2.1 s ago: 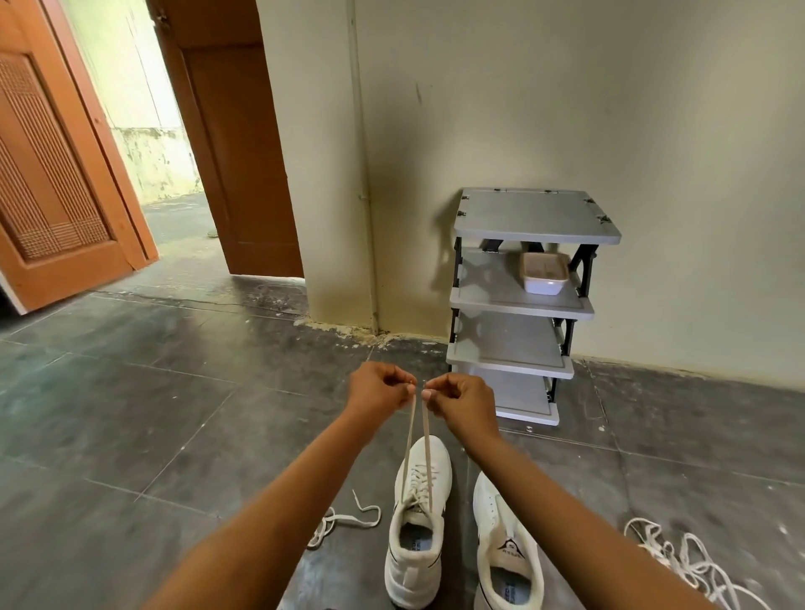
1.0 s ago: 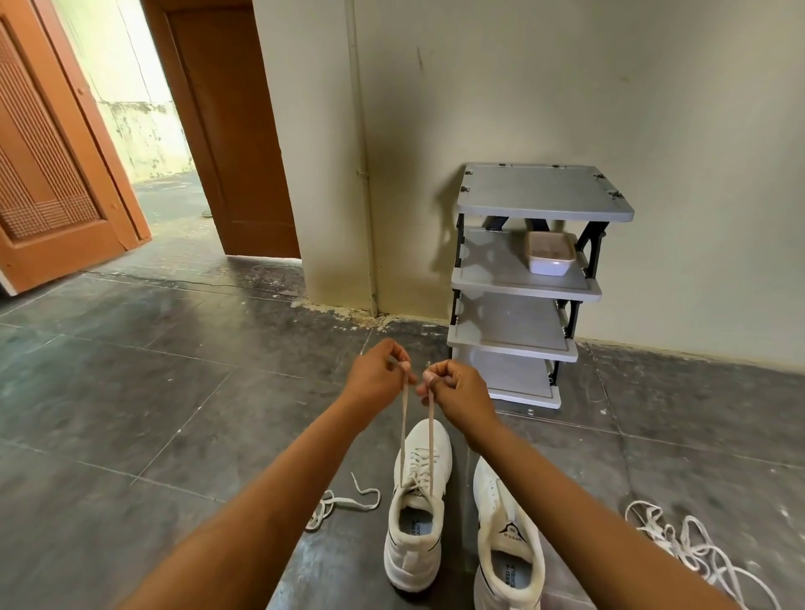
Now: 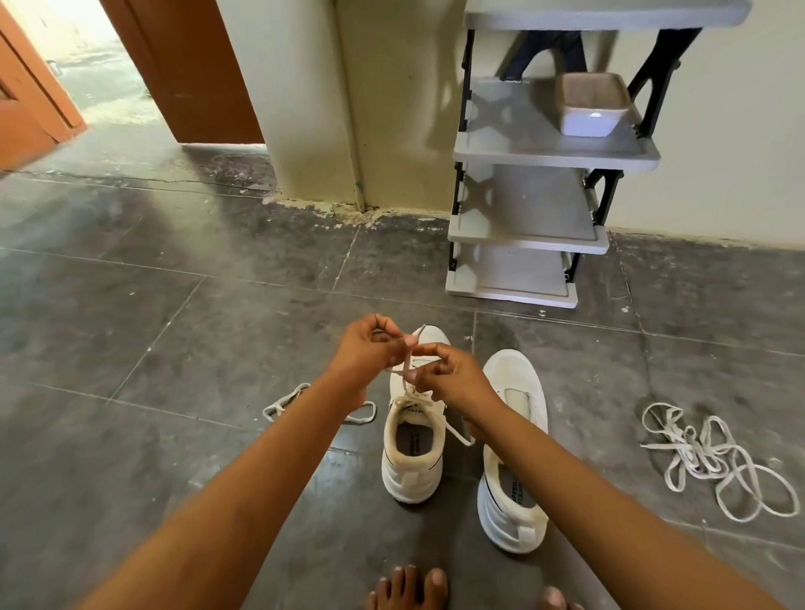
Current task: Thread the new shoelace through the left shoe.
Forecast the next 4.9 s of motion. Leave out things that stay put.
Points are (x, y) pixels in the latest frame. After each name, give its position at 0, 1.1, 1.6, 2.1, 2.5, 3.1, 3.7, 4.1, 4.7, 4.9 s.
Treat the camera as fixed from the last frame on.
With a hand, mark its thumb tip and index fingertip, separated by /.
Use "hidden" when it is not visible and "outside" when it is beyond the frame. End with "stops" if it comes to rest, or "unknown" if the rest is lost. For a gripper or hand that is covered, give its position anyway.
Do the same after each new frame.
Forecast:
left hand: (413, 342)/(398, 335) (400, 339)/(407, 345) (398, 342)/(406, 347) (366, 368)/(370, 370) (300, 400)/(299, 398) (392, 398)/(393, 396) (374, 397)/(378, 400) (382, 397)/(381, 404) (404, 374)/(411, 377) (402, 388)/(412, 376)
right hand: (405, 374)/(408, 352) (409, 362)/(415, 356) (425, 345)/(434, 347) (459, 352)/(461, 354) (495, 375)/(502, 372) (427, 398)/(432, 397) (442, 410)/(448, 409) (446, 401)/(447, 411) (424, 370)/(409, 381) (426, 380)/(410, 384)

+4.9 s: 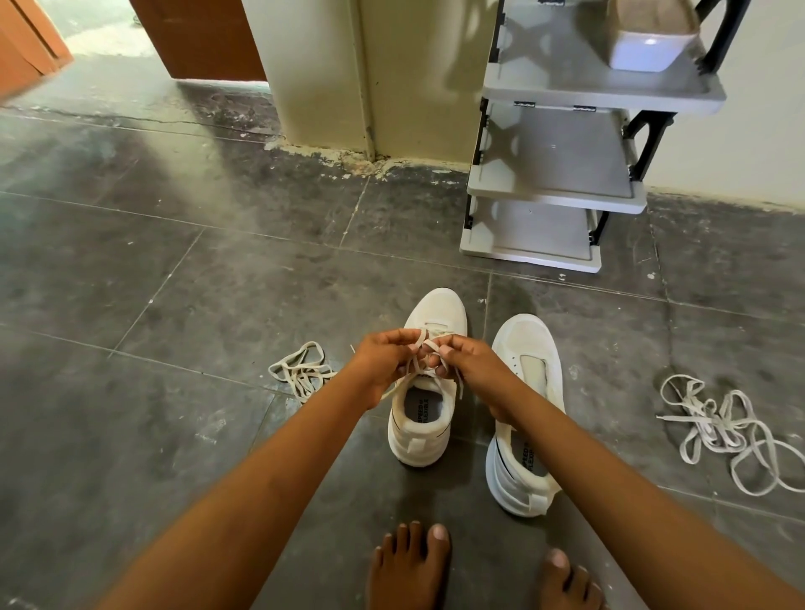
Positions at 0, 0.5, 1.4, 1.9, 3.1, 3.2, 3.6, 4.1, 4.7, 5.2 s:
off-white flat shoelace: (428, 351) (430, 350) (431, 349) (432, 350) (433, 355) (433, 354) (430, 357) (428, 366) stops
left hand: (414, 351)/(425, 339) (418, 351)/(422, 346) (425, 349)/(429, 349) (431, 352)/(432, 357) (421, 348)/(418, 350) (423, 350)/(423, 349) (415, 345)/(414, 347) (377, 362)/(375, 356) (376, 366)/(368, 363) (373, 363)/(366, 361)
right hand: (440, 344)/(422, 347) (430, 356)/(431, 347) (427, 357)/(436, 356) (434, 354)/(442, 352) (438, 353)/(446, 353) (440, 354)/(448, 355) (436, 363)/(436, 357) (458, 369)/(457, 371) (464, 366)/(462, 363) (465, 369)/(463, 363)

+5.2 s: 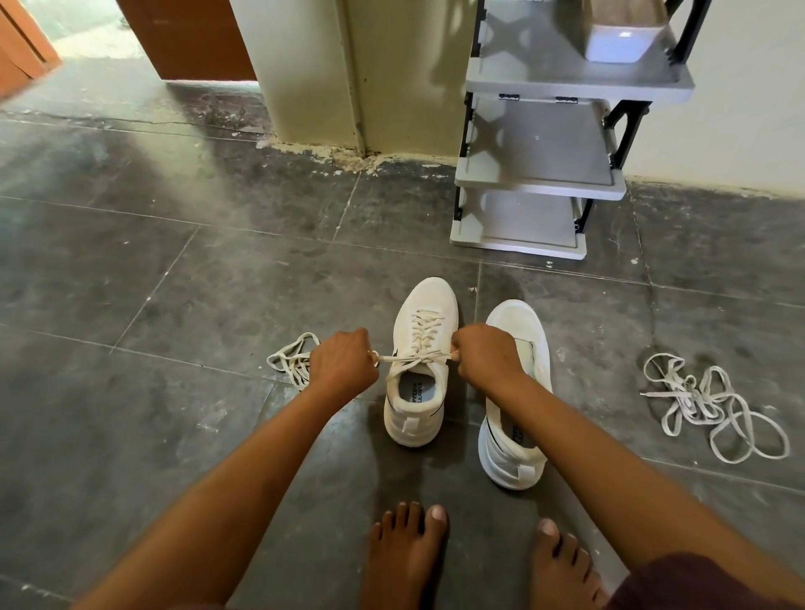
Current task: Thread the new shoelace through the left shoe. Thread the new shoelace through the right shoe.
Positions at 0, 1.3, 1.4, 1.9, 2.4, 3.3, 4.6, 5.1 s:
white sneaker (left-foot): (420, 362) (401, 348) (401, 349) (403, 357) stops
off-white flat shoelace: (420, 352) (402, 339) stops
off-white flat shoelace: (293, 362) (293, 362) (293, 362) (309, 354) (315, 303) (671, 205) (654, 260) (697, 278)
left hand: (368, 348)/(361, 347) (374, 359)/(376, 339) (355, 349)/(356, 337) (325, 375)/(324, 356) (323, 274)/(319, 273) (585, 163)/(573, 178) (611, 170)/(626, 200) (656, 162)/(671, 199)
right hand: (456, 352)/(454, 347) (409, 367)/(416, 345) (410, 361)/(419, 338) (411, 345)/(417, 325) (453, 331)/(453, 311) (628, 230)/(616, 237) (637, 262)/(620, 272) (577, 279)/(576, 283)

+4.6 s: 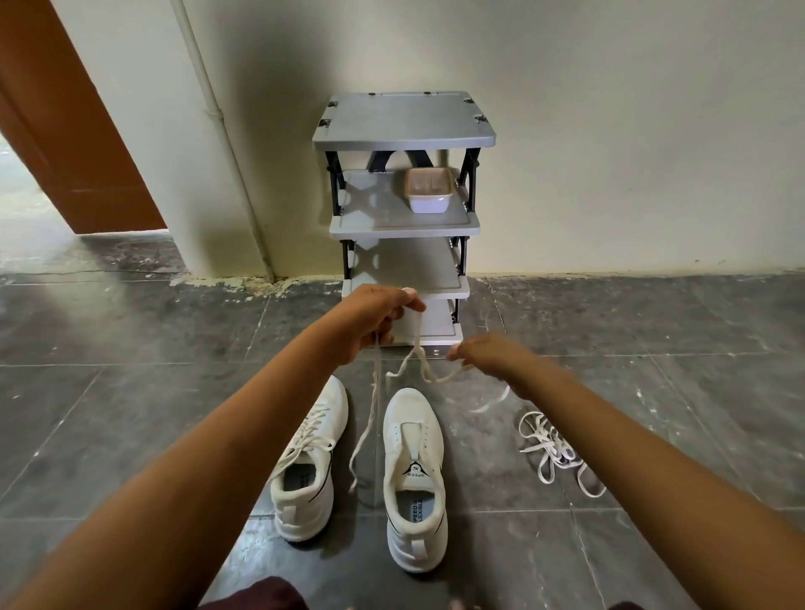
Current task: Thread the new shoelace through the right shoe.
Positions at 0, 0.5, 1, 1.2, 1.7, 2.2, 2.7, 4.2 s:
off-white flat shoelace: (415, 355) (427, 364) (419, 320) (423, 312) (418, 351) (434, 345) (410, 351) (433, 414)
left hand: (410, 293)/(424, 310) (429, 288)/(443, 309) (377, 297)/(390, 309) (360, 306)/(371, 312) (421, 323)/(423, 342) (366, 323)/(377, 328) (403, 324)/(408, 327) (390, 325)/(405, 319)
right hand: (454, 349)/(450, 357) (411, 369)/(419, 370) (460, 351)/(459, 350) (511, 319)/(501, 310) (430, 337)/(430, 349) (534, 322)/(528, 325) (424, 339)/(418, 346) (457, 323)/(442, 299)

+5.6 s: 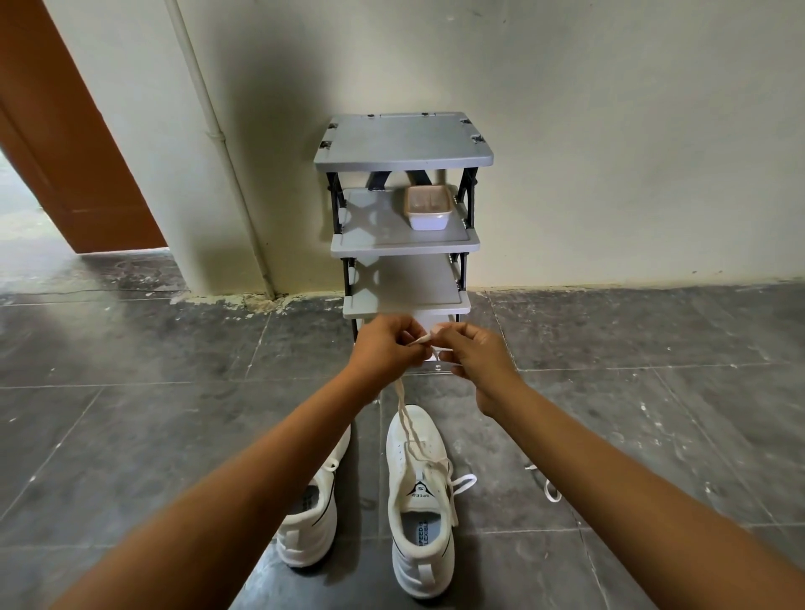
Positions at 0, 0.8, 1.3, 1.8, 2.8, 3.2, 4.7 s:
off-white flat shoelace: (418, 434) (412, 426) (420, 426) (418, 425) (420, 428) (436, 380) (401, 359)
left hand: (427, 349)/(426, 344) (406, 330)/(411, 320) (421, 329)/(427, 327) (411, 321)/(415, 312) (419, 320)/(422, 321) (383, 303)/(396, 304) (316, 325)/(318, 343)
right hand: (431, 325)/(431, 330) (442, 326)/(438, 328) (430, 325)/(426, 327) (421, 325)/(418, 330) (422, 324)/(423, 322) (419, 340)/(403, 357) (479, 381)/(475, 403)

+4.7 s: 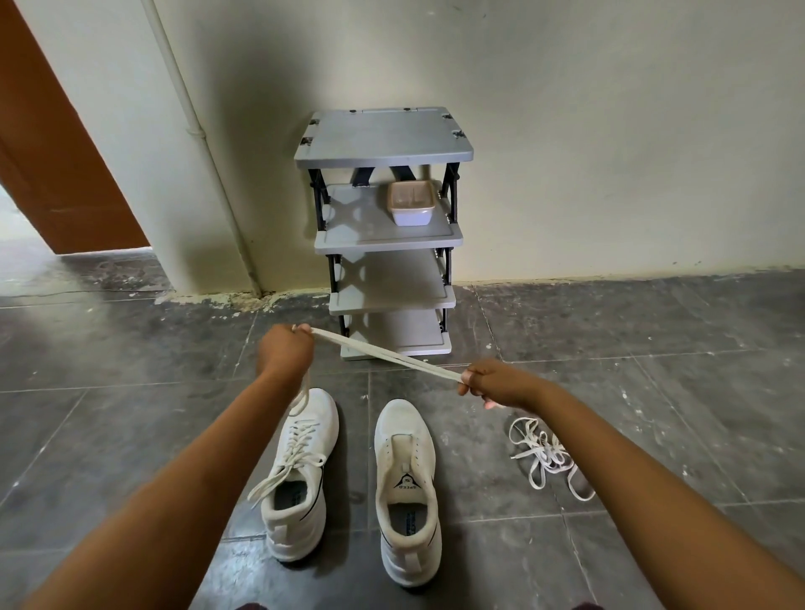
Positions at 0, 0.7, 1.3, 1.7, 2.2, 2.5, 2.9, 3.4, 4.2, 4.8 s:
off-white flat shoelace: (385, 355) (432, 414) (416, 438) (422, 427) (429, 442) (433, 459) (458, 443) stops
left hand: (300, 323)/(302, 340) (335, 333)/(362, 336) (403, 319)/(407, 319) (381, 356)/(382, 351) (393, 384)/(395, 383) (404, 451)/(384, 442) (374, 450)/(386, 446) (375, 452)/(388, 442) (382, 444)/(390, 443) (392, 441)/(387, 441)
right hand: (462, 373)/(458, 395) (530, 318)/(518, 318) (400, 331)/(387, 336) (470, 366)/(467, 375) (405, 395)/(396, 402) (410, 410)/(404, 420) (397, 440)/(396, 442) (403, 435)/(402, 435) (397, 450)/(398, 432) (399, 441)/(397, 431)

